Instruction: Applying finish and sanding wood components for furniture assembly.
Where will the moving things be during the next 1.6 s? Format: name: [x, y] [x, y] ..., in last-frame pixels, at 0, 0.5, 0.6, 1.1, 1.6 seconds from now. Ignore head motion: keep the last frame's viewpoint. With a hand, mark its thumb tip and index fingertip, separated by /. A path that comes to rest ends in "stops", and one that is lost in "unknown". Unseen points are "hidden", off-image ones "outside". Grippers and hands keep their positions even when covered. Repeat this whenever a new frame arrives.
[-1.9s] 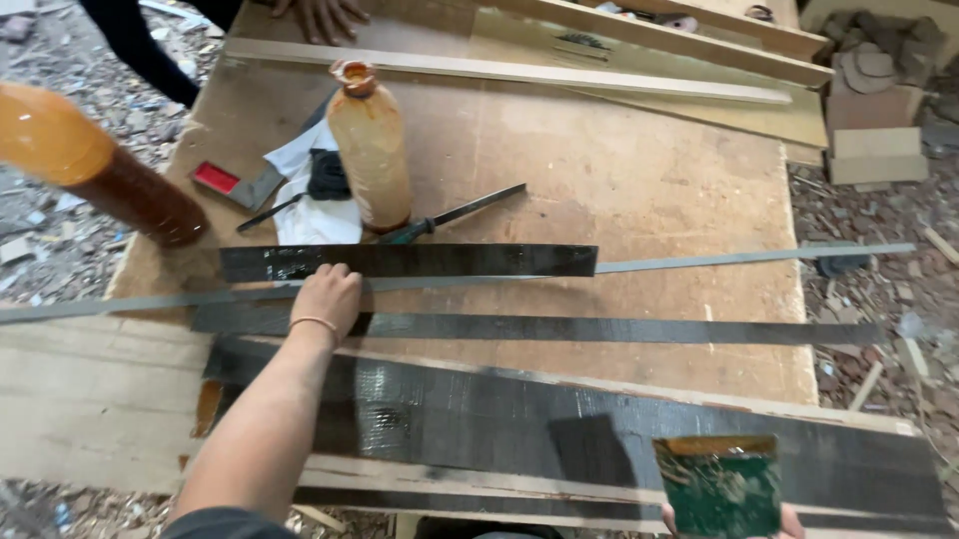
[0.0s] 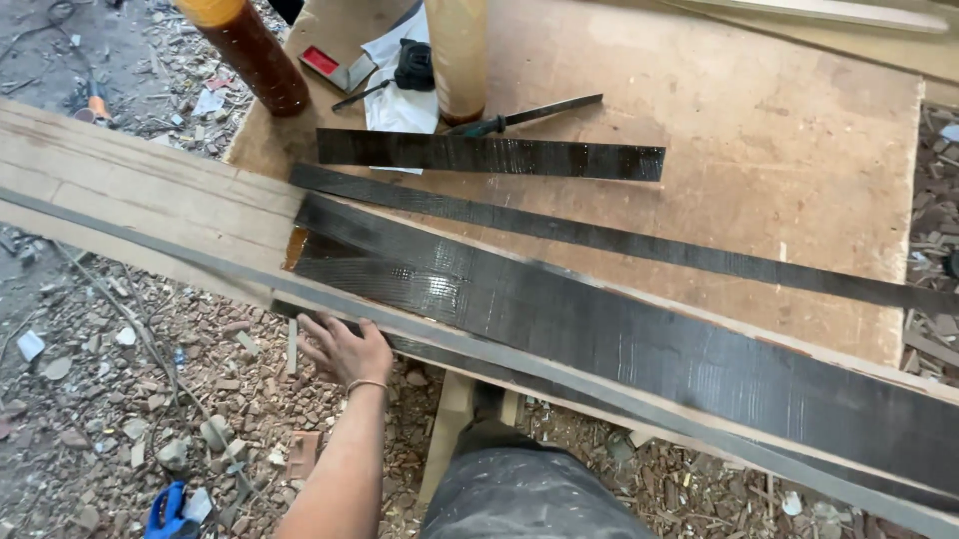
long grey edge banding strip: [367, 313] [368, 304] [368, 299] [429, 315] [541, 383]
left hand: [364, 314]/[313, 312] [354, 301]/[303, 290] [356, 299]/[307, 285] [347, 350]/[319, 325] [542, 430]/[536, 402]

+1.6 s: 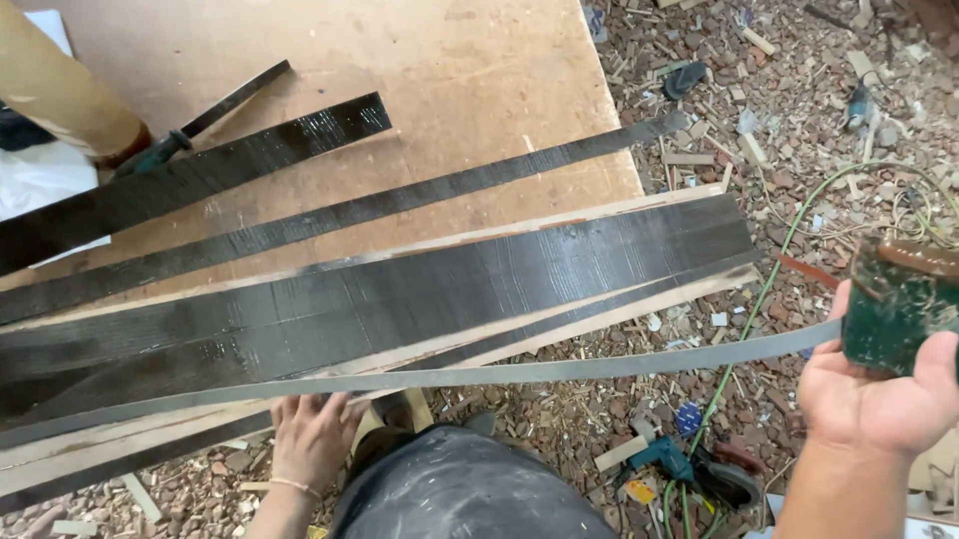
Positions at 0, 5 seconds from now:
long grey edge banding strip: [255, 391] [450, 422]
green glue scraper: [904, 307] [681, 371]
right hand: [953, 339]/[923, 282] [691, 384]/[678, 360]

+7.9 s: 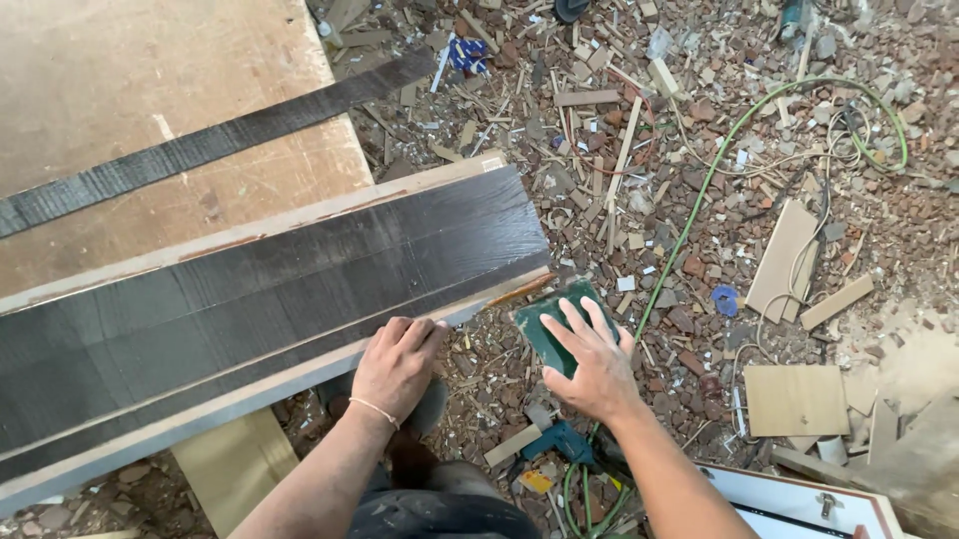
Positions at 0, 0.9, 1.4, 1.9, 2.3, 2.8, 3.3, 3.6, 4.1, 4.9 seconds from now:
long grey edge banding strip: [247, 398] [235, 400] [222, 407] [211, 412] [186, 417] [142, 454] [114, 484] [91, 491] [58, 497] outside
green glue scraper: [565, 326] [562, 322] [507, 328] [512, 324] [500, 346] [473, 361] [449, 381] [421, 387] [420, 404] [376, 412]
left hand: [425, 357]/[443, 324] [424, 354]/[438, 322] [432, 359]/[442, 320] [431, 361]/[442, 320] [412, 356]/[420, 326] [372, 407]/[374, 360] [358, 426]/[359, 383] [339, 429]/[334, 384] [328, 439]/[326, 392] [270, 456]/[271, 400]
right hand: [545, 374]/[545, 318] [546, 363]/[541, 317] [487, 381]/[488, 323] [493, 372]/[493, 319] [480, 403]/[484, 340] [448, 409]/[454, 348] [429, 438]/[434, 375] [398, 443]/[405, 378] [393, 457]/[402, 394] [347, 462]/[359, 401]

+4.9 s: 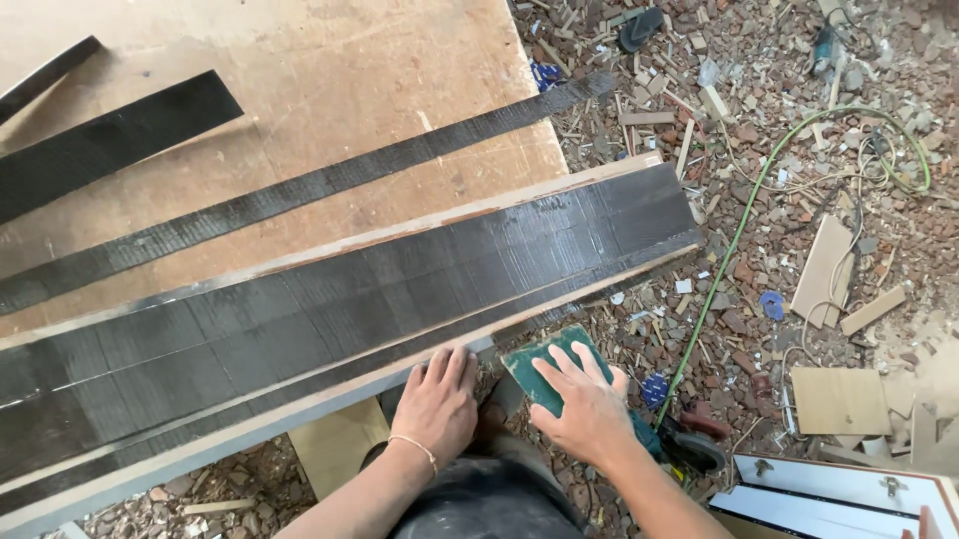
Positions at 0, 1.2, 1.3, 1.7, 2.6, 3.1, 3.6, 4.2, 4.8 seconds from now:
long grey edge banding strip: [240, 437] [172, 458] [155, 460] [90, 477] [68, 503] outside outside outside outside
green glue scraper: [556, 370] [455, 391] [455, 394] [453, 392] [434, 391] [361, 411] [359, 421] [308, 432] [244, 454]
left hand: [468, 403]/[465, 356] [367, 448]/[362, 387] [365, 444]/[358, 386] [359, 430]/[353, 377] [330, 454]/[319, 399] [265, 485]/[256, 433] [244, 493]/[243, 441] [202, 505]/[205, 454] [147, 520]/[156, 467]
right hand: [534, 412]/[536, 361] [426, 444]/[437, 382] [426, 445]/[437, 382] [429, 438]/[438, 384] [406, 438]/[417, 382] [336, 466]/[347, 402] [332, 474]/[350, 412] [278, 486]/[293, 423] [208, 512]/[233, 441]

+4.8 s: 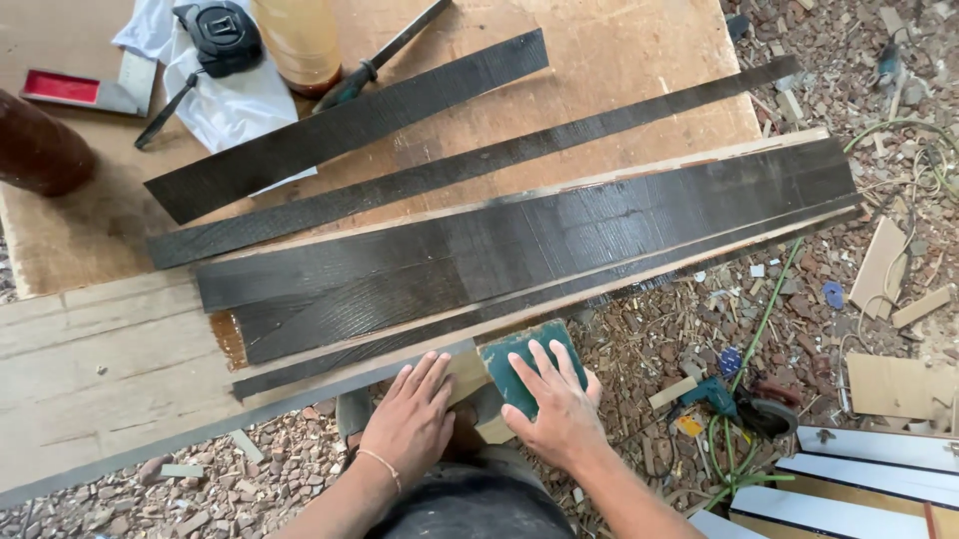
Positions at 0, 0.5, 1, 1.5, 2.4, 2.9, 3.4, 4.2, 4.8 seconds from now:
long grey edge banding strip: [262, 413] [243, 412] [234, 416] [220, 413] [194, 415] [180, 437] [170, 435] [186, 435] [175, 425]
green glue scraper: [530, 364] [486, 366] [478, 365] [419, 391] [368, 413] [338, 435] [301, 420] [259, 457] [201, 458]
left hand: [451, 415]/[448, 373] [413, 423]/[413, 381] [399, 414]/[398, 377] [338, 443]/[340, 398] [280, 454]/[282, 411] [225, 474]/[224, 425] [193, 470]/[200, 421] [142, 511]/[155, 453] [108, 525]/[119, 463]
right hand: [505, 411]/[515, 354] [463, 422]/[473, 361] [452, 414]/[461, 357] [387, 444]/[403, 377] [328, 468]/[355, 394] [299, 495]/[327, 425] [258, 478]/[285, 405] [212, 513]/[240, 438] [161, 525]/[187, 448]

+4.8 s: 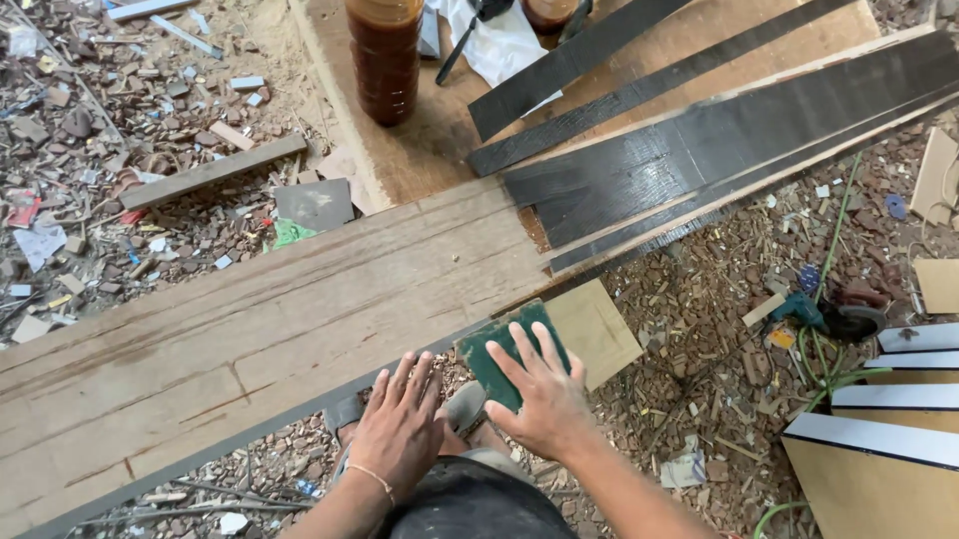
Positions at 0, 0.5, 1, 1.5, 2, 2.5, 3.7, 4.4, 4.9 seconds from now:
long grey edge banding strip: [524, 304] [525, 302] [532, 297] [535, 296] [546, 303] [546, 303] [739, 198] [746, 188] [749, 186]
green glue scraper: [512, 350] [502, 347] [472, 365] [495, 374] [573, 461] [586, 464] [627, 276] [631, 279] [608, 272]
long wooden board: [521, 235] [521, 235] [521, 235] [521, 235] [540, 239] [569, 215] [732, 142] stops
left hand: [442, 421]/[436, 372] [429, 421]/[423, 379] [406, 434]/[411, 382] [391, 433]/[398, 386] [175, 343]/[128, 320] [240, 294]/[199, 288] [526, 335]/[521, 290] [536, 341]/[525, 280] [525, 341]/[522, 288]
right hand: [495, 408]/[498, 345] [481, 401]/[483, 340] [450, 424]/[454, 358] [469, 423]/[475, 365] [558, 499]/[563, 423] [611, 518]/[603, 457] [605, 321]/[612, 271] [612, 320]/[613, 276] [590, 311]/[592, 266]

